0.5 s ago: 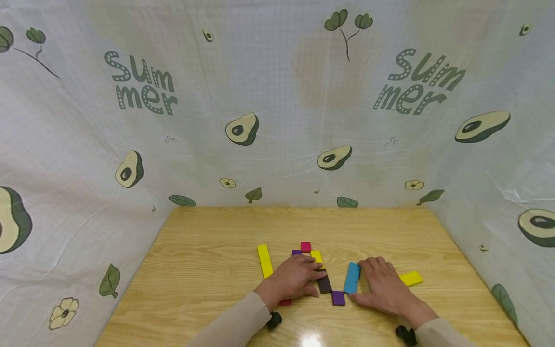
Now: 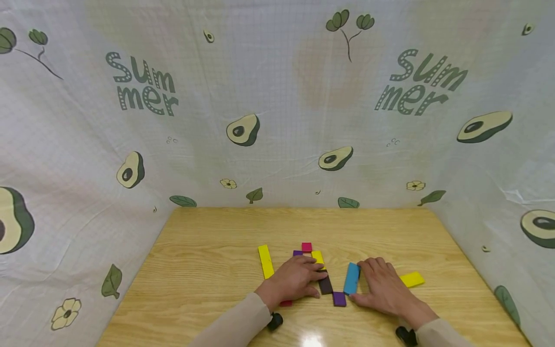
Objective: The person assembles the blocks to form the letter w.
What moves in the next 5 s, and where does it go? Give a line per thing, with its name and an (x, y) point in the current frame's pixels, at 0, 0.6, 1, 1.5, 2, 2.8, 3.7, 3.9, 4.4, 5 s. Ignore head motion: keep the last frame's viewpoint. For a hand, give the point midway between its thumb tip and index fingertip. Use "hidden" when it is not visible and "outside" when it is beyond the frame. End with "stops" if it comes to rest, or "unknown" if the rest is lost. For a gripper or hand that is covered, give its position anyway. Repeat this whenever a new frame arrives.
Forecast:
short yellow block: (412, 280) (412, 280) (412, 280) (412, 280) (412, 280) (400, 267) (358, 249) (358, 250) (357, 250) (356, 255)
right hand: (356, 285) (356, 285) (374, 276) (413, 284) (421, 287) (408, 275) (366, 253) (365, 253) (365, 254) (363, 258)

